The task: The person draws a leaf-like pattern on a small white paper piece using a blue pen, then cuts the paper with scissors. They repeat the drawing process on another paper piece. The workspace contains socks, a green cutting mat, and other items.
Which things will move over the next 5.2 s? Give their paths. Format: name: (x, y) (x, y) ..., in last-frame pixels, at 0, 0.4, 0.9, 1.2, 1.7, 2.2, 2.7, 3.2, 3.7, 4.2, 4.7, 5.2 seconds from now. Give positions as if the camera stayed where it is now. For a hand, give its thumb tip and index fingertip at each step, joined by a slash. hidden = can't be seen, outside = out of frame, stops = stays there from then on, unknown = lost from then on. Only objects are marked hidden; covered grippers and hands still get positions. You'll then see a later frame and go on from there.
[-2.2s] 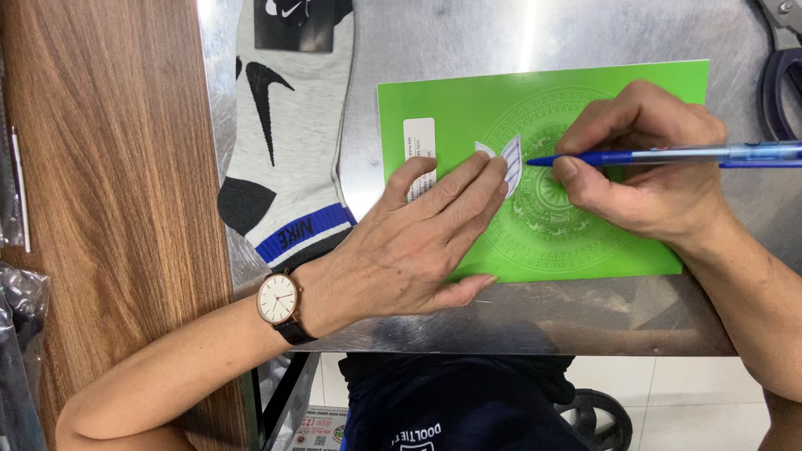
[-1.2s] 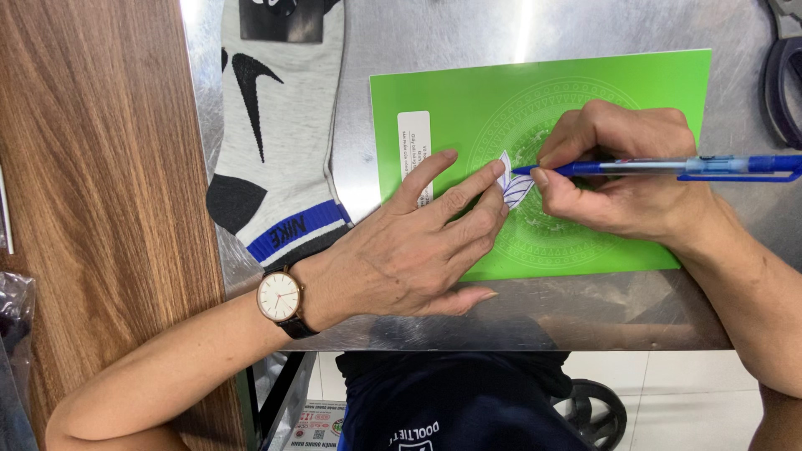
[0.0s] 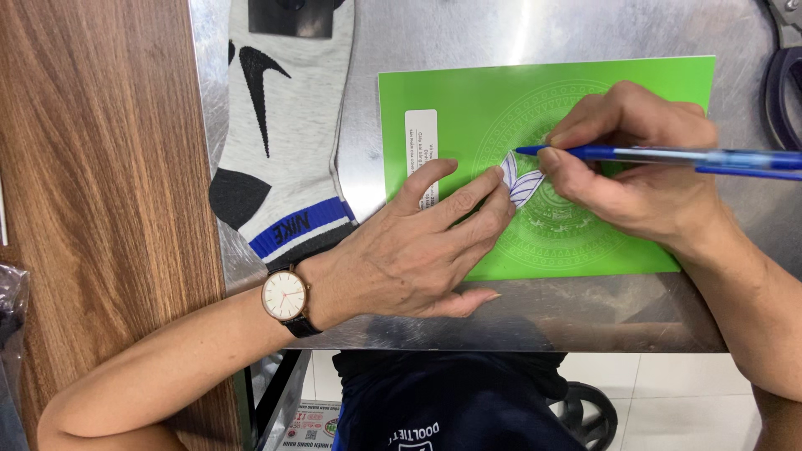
blue ballpoint pen: (664, 157) (666, 146) (658, 161) (662, 157) (657, 167) (654, 169) (657, 172) (652, 176) (658, 177) (686, 151) (662, 155) (653, 169)
leaf-shaped paper cutout with blue veins: (519, 182) (519, 174) (519, 172) (521, 171) (519, 172) (518, 173) (522, 172) (522, 172) (522, 170) (539, 192) (515, 264) (525, 277)
left hand: (494, 300)/(493, 215) (501, 302)/(511, 198) (500, 303)/(510, 200) (501, 301)/(512, 199) (498, 301)/(509, 201) (502, 296)/(514, 200) (504, 291)/(502, 197) (480, 280)/(511, 200) (453, 272)/(500, 197) (464, 281)/(505, 211) (488, 321)/(489, 285) (483, 306)/(485, 284)
right hand: (549, 154)/(571, 145) (546, 141)/(570, 138) (535, 157)/(560, 149) (540, 149)/(562, 143) (534, 160)/(558, 152) (531, 167)/(556, 159) (536, 172)/(554, 163) (532, 194)/(553, 180) (536, 200)/(558, 186) (577, 156)/(577, 136) (574, 130)/(558, 112) (553, 184)/(552, 155)

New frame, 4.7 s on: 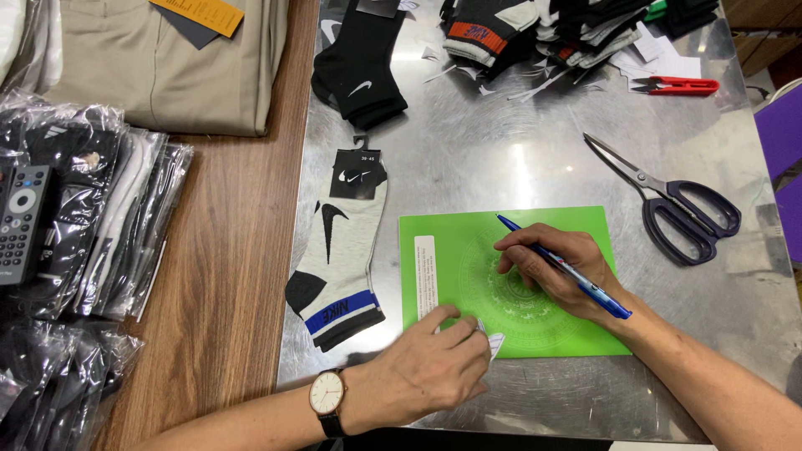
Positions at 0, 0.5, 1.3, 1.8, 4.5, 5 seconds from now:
blue ballpoint pen: (564, 266) (562, 274) (529, 193) (447, 131) (563, 31) (516, 347)
leaf-shaped paper cutout with blue veins: (491, 342) (489, 332) (452, 224) (389, 163) hidden hidden
light grey Nike socks with blue cuff: (341, 248) (341, 248) (346, 265) (355, 247) (341, 49) (362, 20)
dark grey Nike socks with orange cuff: (486, 25) hidden hidden hidden outside (404, 253)
left hand: (479, 392)/(474, 358) (466, 358)/(465, 340) (382, 193)/(368, 187) (364, 177)/(350, 178) (340, 114)/(294, 72) (346, 199)/(361, 180)
right hand: (511, 255)/(500, 246) (508, 288)/(505, 272) (471, 201)/(480, 191) (399, 145)/(408, 133) (514, 16)/outside (452, 331)/(480, 311)

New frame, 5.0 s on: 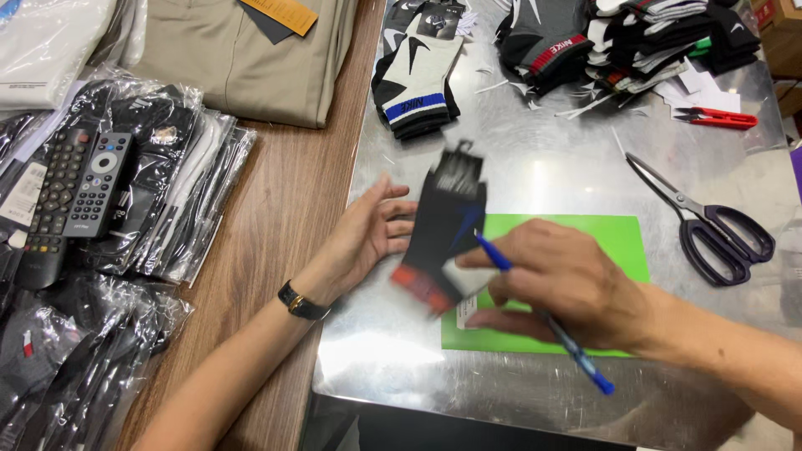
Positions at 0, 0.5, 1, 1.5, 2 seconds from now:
blue ballpoint pen: (545, 313) (689, 186) (690, 127) (686, 119) (697, 107)
dark grey Nike socks with orange cuff: (445, 232) (407, 244) (389, 245) stops
left hand: (395, 195)/(406, 189) (405, 236)/(389, 190) (352, 221)/(324, 140) (311, 236)/(290, 191) (307, 227)/(286, 188)
right hand: (485, 299)/(512, 279) (659, 156)/(640, 133) (647, 128)/(658, 123) (642, 110)/(656, 112) (656, 98)/(669, 102)

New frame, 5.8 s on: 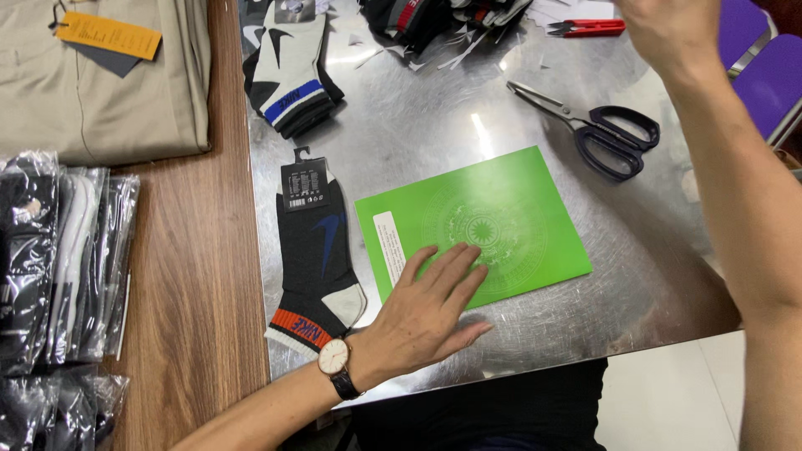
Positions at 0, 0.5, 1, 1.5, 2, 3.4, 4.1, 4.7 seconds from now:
blue ballpoint pen: hidden (548, 186) (567, 164) (455, 135) stops
small rectangular white paper piece: hidden (462, 235) (453, 242) (448, 230) (446, 215) (446, 230) (452, 229) (453, 238)
left hand: (494, 325)/(484, 262) (459, 238)/(463, 233) (450, 240)/(446, 247) (453, 240)/(453, 237) (434, 225)/(443, 220) (438, 235)/(444, 224) (436, 237)/(443, 229) (442, 246)/(445, 237)

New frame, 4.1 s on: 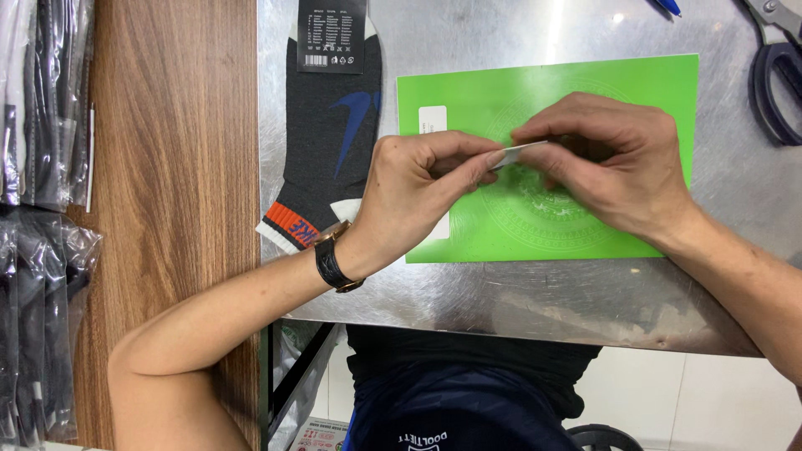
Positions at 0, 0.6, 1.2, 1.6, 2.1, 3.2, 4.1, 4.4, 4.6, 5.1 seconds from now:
small rectangular white paper piece: (515, 153) (514, 168) (503, 133) (508, 66) outside outside outside outside outside outside
large scissors with dark purple handles: (774, 38) (774, 38) (777, 29) outside (609, 102) (595, 87) (591, 88) stops
left hand: (492, 161)/(502, 149) (497, 177)/(506, 164) (489, 150)/(496, 136) (495, 90)/(501, 76) outside outside outside outside outside outside
right hand: (528, 152)/(521, 145) (528, 169)/(530, 162) (787, 92)/outside outside (623, 222)/(543, 91) (577, 192)/(546, 94) (568, 188)/(545, 102) stops

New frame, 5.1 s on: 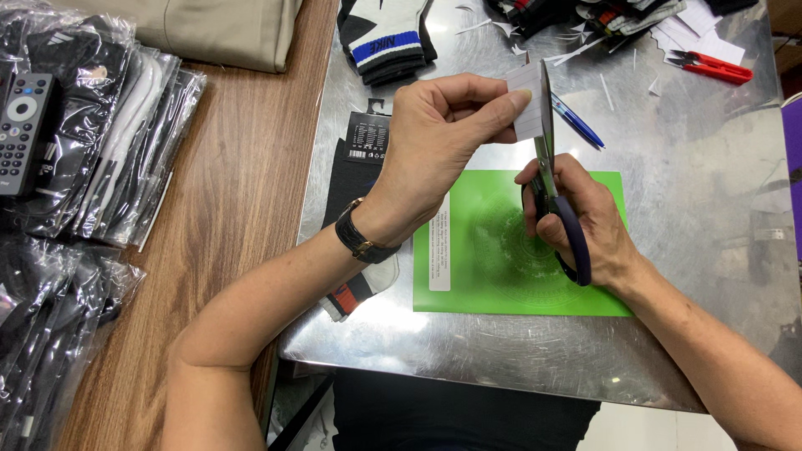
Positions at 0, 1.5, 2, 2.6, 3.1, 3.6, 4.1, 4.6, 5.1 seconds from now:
small rectangular white paper piece: (526, 101) (528, 106) (529, 126) (518, 122) (490, 142) (532, 175) (526, 196) (543, 189) (548, 168)
large scissors with dark purple handles: (548, 179) (547, 177) (549, 176) (598, 151) (654, 125) (604, 134) (596, 141) (590, 144) (636, 113)
left hand: (516, 100)/(520, 97) (517, 107)/(520, 104) (523, 113)/(521, 115) (514, 123)/(515, 117) (508, 128)/(502, 136) (532, 170)/(531, 167) (534, 189)/(525, 192) (535, 191)/(529, 196) (532, 184)/(527, 189)
right hand: (543, 225)/(522, 183) (540, 227)/(521, 191) (542, 220)/(525, 187) (611, 185)/(560, 152) (685, 140)/(616, 125) (552, 175)/(574, 134) (553, 179)/(571, 138) (553, 180)/(569, 136) (577, 150)/(602, 117)

